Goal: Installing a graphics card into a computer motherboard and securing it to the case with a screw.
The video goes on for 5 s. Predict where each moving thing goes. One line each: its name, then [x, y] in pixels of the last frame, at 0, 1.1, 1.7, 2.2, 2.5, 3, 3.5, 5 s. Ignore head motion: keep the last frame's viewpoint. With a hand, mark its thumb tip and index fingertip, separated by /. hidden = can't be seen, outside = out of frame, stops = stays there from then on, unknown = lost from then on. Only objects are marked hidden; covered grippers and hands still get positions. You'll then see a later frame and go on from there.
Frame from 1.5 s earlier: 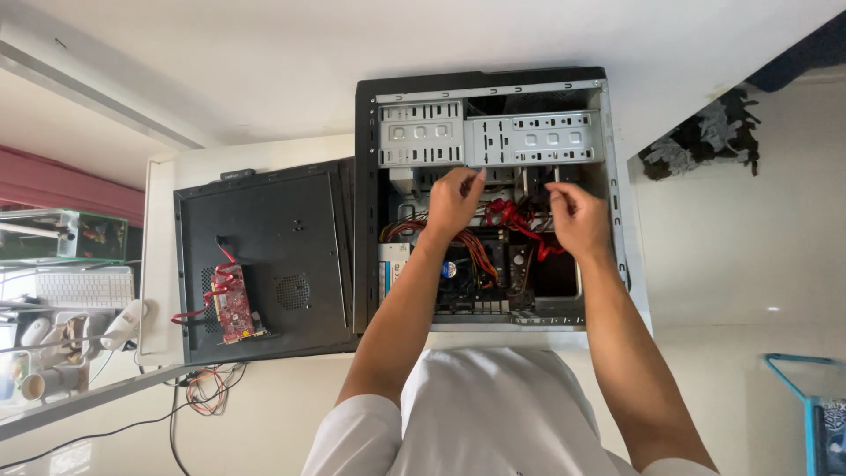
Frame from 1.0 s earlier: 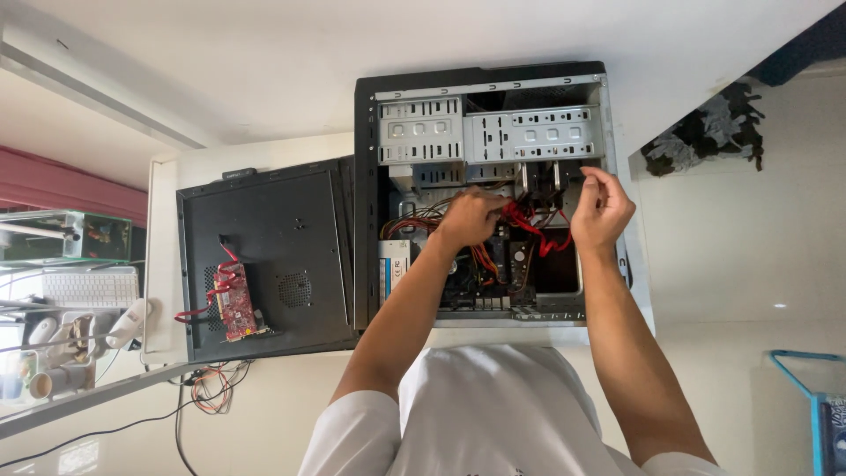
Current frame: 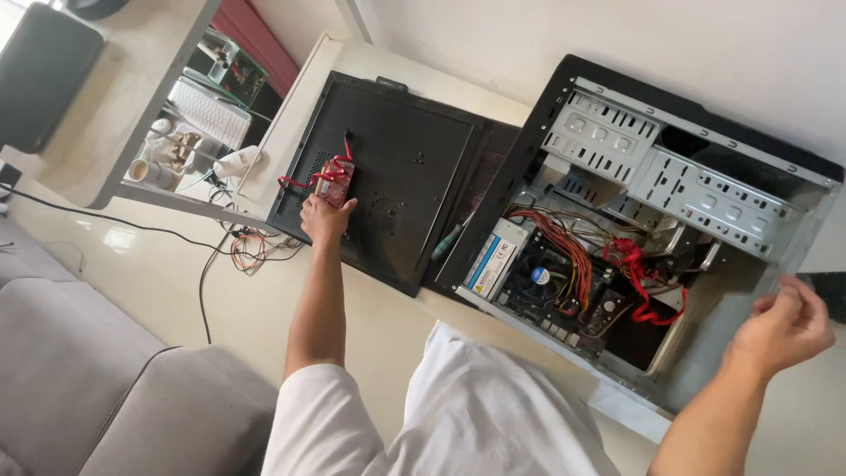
red graphics card with black heatsink: [332, 185] [440, 158] [683, 129] [730, 121] [722, 127] [720, 148] [711, 129] [723, 135]
left hand: [355, 200]/[316, 199] [413, 151]/[457, 165] [670, 135]/[686, 117] [701, 79]/[729, 93] [687, 83]/[697, 109] [665, 120]/[670, 126] [648, 102]/[660, 109] [672, 124]/[686, 112]
right hand: [788, 294]/[781, 280] [810, 297]/[796, 286] [816, 186]/[797, 173] [794, 124]/[757, 155] [783, 137]/[767, 179] [801, 145]/[781, 190] [798, 140]/[777, 185] [796, 145]/[768, 166]

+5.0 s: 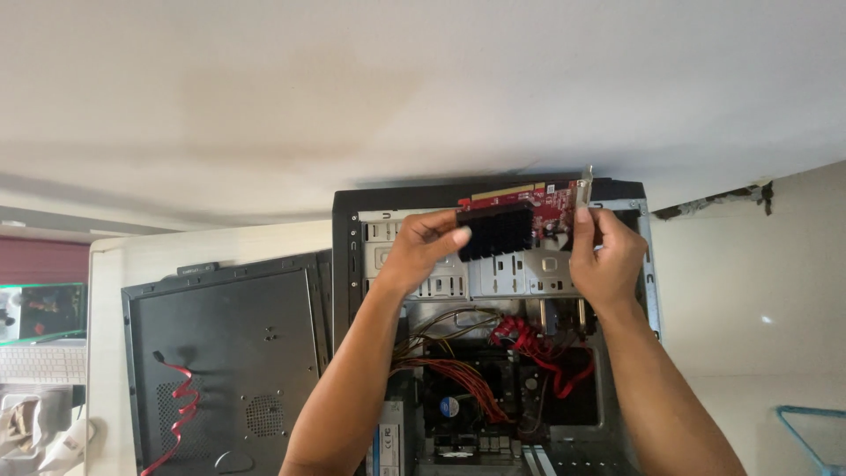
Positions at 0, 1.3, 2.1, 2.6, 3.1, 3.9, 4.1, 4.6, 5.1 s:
red graphics card with black heatsink: [521, 219] [518, 221] [510, 213] [511, 214] [523, 216] [501, 247] [486, 229] [499, 213] [511, 209]
left hand: [468, 236]/[476, 212] [460, 213]/[457, 203] [455, 206]/[451, 197] [451, 207]/[448, 198] [461, 207]/[457, 202] [488, 245]/[488, 238] [475, 219]/[476, 218] [465, 226]/[465, 215] [480, 235]/[483, 223]
right hand: [587, 209]/[576, 231] [542, 254]/[545, 232] [532, 439]/[534, 434] [581, 457]/[593, 417] [516, 251]/[539, 269] [529, 246]/[518, 240] [581, 222]/[550, 217] [564, 220]/[551, 237] [554, 222]/[565, 193]

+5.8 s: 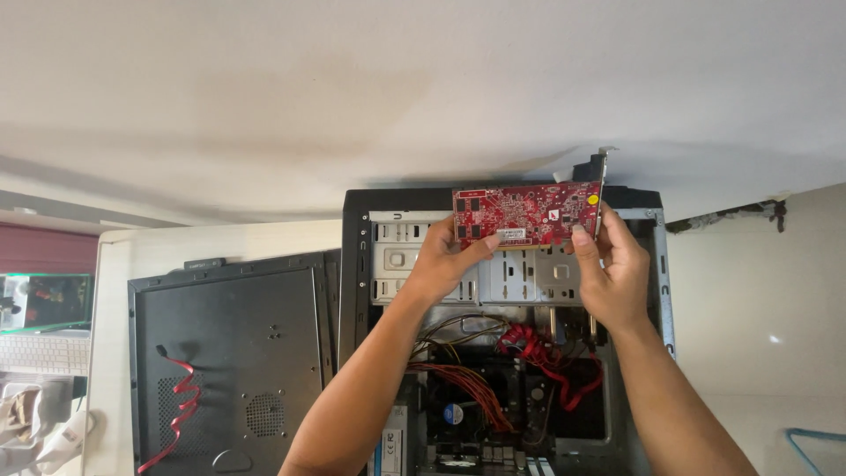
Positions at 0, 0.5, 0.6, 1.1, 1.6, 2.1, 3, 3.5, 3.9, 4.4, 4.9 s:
left hand: [498, 245]/[497, 235] [493, 250]/[491, 242] [494, 250]/[491, 242] [494, 246]/[491, 237] [481, 222]/[492, 231] [486, 230]/[483, 245] [481, 220]/[488, 214] [485, 232]/[481, 220] [495, 228]/[492, 213] stops

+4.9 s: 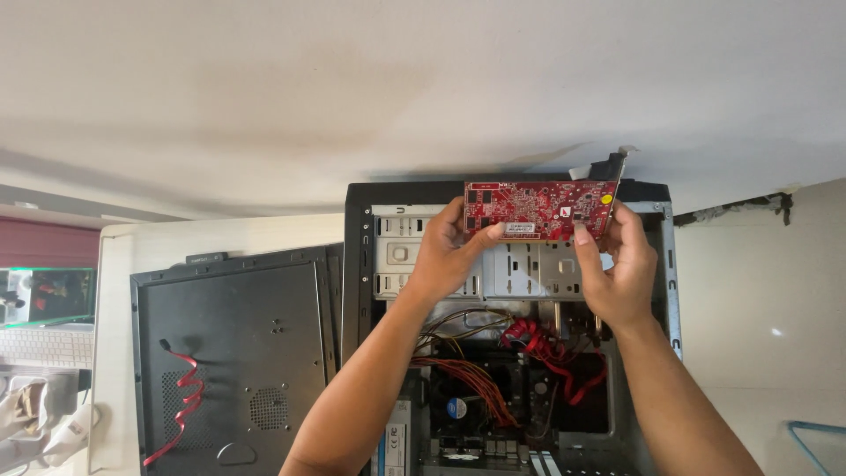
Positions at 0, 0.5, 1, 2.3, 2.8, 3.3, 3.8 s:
red graphics card with black heatsink: [539, 210] [539, 211] [537, 212] [529, 210] [522, 209] [513, 205] [513, 205]
left hand: [504, 228]/[498, 205] [504, 232]/[495, 206] [507, 237]/[498, 212] [489, 230]/[487, 217] [490, 229]/[485, 208] [481, 227]/[475, 203] [482, 225]/[476, 199]
right hand: [579, 229]/[598, 199] [580, 230]/[600, 200] [577, 229]/[599, 200] [570, 230]/[590, 202] [559, 231]/[581, 201] [551, 231]/[569, 201] [560, 230]/[575, 200]

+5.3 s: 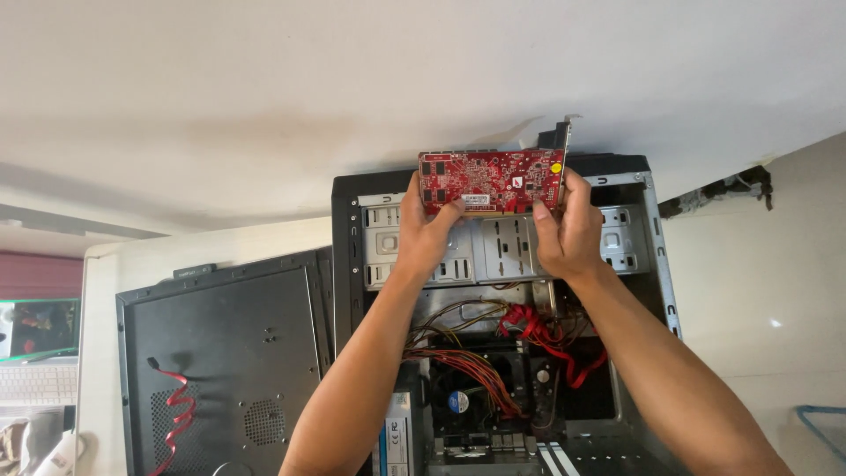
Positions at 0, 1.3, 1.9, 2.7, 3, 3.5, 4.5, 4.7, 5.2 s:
left hand: [461, 201]/[454, 179] [476, 193]/[460, 173] [485, 194]/[454, 171] [480, 202]/[448, 175] [483, 203]/[450, 175] [484, 202]/[450, 175] [478, 184]/[453, 181] [474, 185]/[447, 182] [470, 183]/[442, 184]

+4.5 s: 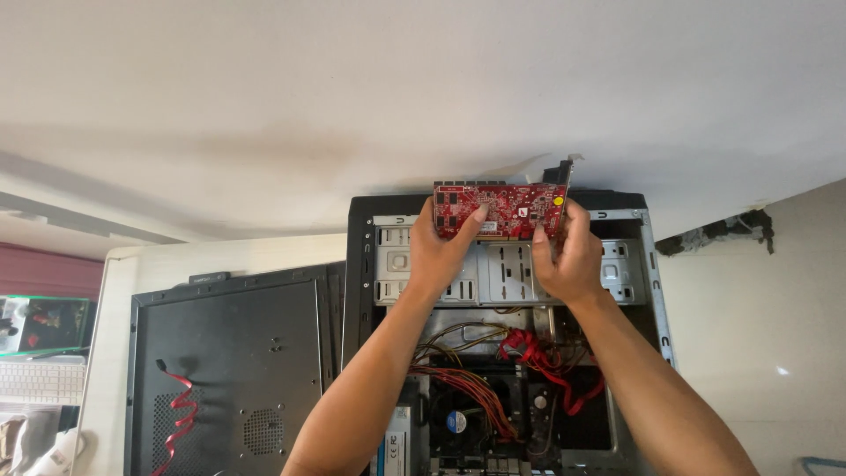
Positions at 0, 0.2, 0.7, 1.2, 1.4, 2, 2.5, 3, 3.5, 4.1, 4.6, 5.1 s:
red graphics card with black heatsink: [500, 212] [498, 213] [495, 214] [498, 213] [499, 212] [509, 215] [505, 221] [486, 228] [488, 229] [491, 260] [498, 275] [503, 264]
left hand: [487, 211]/[464, 207] [483, 212]/[459, 208] [480, 209]/[454, 209] [472, 201]/[461, 210] [444, 201]/[457, 209] [431, 206]/[461, 225] [416, 209]/[445, 179] [402, 200]/[435, 174] [436, 188]/[451, 208] [469, 202]/[481, 219] [497, 222]/[494, 246] [497, 220]/[493, 241]
right hand: [538, 232]/[553, 205] [534, 232]/[550, 204] [531, 233]/[548, 205] [532, 234]/[550, 205] [537, 230]/[550, 206] [540, 220]/[565, 210] [540, 227]/[568, 221] [530, 236]/[546, 235] [524, 229]/[551, 201] [540, 223]/[538, 241] [514, 253]/[533, 277] [504, 251]/[533, 268]

